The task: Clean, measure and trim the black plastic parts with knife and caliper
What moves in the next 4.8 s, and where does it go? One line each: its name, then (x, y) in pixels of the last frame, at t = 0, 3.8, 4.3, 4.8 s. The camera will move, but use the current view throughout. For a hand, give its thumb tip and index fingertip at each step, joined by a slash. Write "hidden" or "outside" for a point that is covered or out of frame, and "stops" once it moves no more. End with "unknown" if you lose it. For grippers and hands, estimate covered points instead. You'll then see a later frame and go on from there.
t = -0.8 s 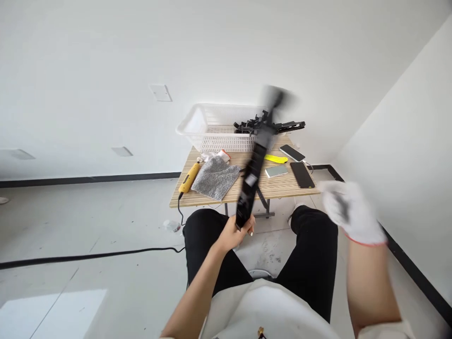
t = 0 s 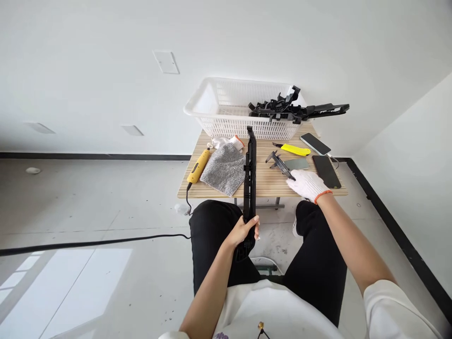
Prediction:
long black plastic part: (250, 191) (259, 191) stops
black caliper: (282, 166) (285, 139) (285, 142) (283, 155)
left hand: (260, 215)/(259, 224) (265, 224)/(258, 233) stops
right hand: (289, 179)/(291, 181) (294, 143)/(290, 130) (296, 144)/(292, 136) (291, 159)/(291, 150)

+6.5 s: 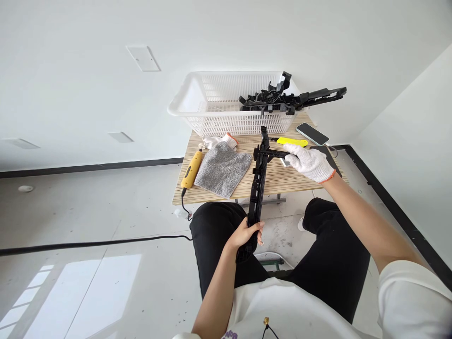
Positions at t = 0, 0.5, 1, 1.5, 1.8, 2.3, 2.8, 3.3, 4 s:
black caliper: (277, 153) (278, 169) (272, 177) (272, 179) (272, 178) (272, 176) (273, 178) (266, 200) (266, 200)
right hand: (286, 157)/(285, 148) (289, 170)/(289, 162) (281, 179)/(283, 172) (279, 181)/(285, 176) (280, 181)/(284, 173) (281, 180)/(283, 173) (281, 183)/(281, 175) (272, 202)/(278, 198) (272, 200)/(283, 202)

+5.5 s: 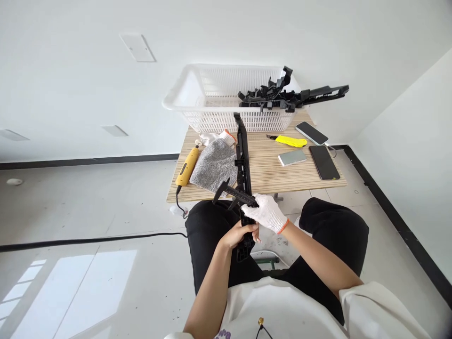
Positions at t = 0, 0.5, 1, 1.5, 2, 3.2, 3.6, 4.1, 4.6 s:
long black plastic part: (244, 183) (239, 157) (243, 157) (245, 158) (245, 158) (245, 157) (246, 157) stops
black caliper: (239, 195) (234, 164) (261, 161) (257, 163) (258, 163) (259, 164) (260, 162) (262, 171) (260, 179)
left hand: (259, 226)/(254, 234) (244, 212)/(245, 198) (244, 212)/(247, 199) (244, 214)/(246, 198) (242, 215)/(245, 200) (243, 215)/(247, 199) (244, 216)/(247, 199) (242, 213)/(247, 199) (248, 205)/(234, 190)
right hand: (244, 206)/(248, 208) (240, 174)/(247, 174) (269, 165)/(269, 146) (268, 162)/(268, 151) (268, 165)/(272, 158) (263, 169)/(271, 156) (269, 168)/(268, 157) (271, 176)/(270, 162) (273, 182)/(270, 171)

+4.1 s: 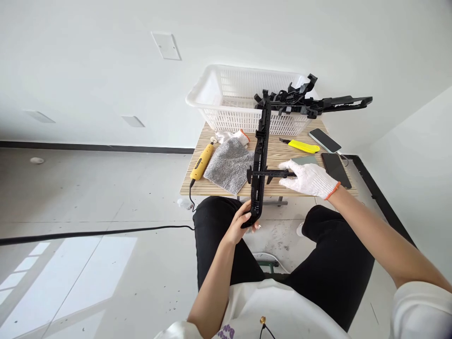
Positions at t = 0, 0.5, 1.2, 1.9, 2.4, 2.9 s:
black caliper: (273, 173) (271, 181) (272, 189) stops
left hand: (251, 212)/(256, 200) (258, 205)/(245, 189) (249, 194)/(252, 200) (245, 194)/(248, 200) stops
right hand: (283, 180)/(282, 165) (283, 186)/(281, 174) (286, 192)/(282, 180) (289, 191)/(285, 182) (291, 194)/(284, 180) (292, 192)/(295, 189)

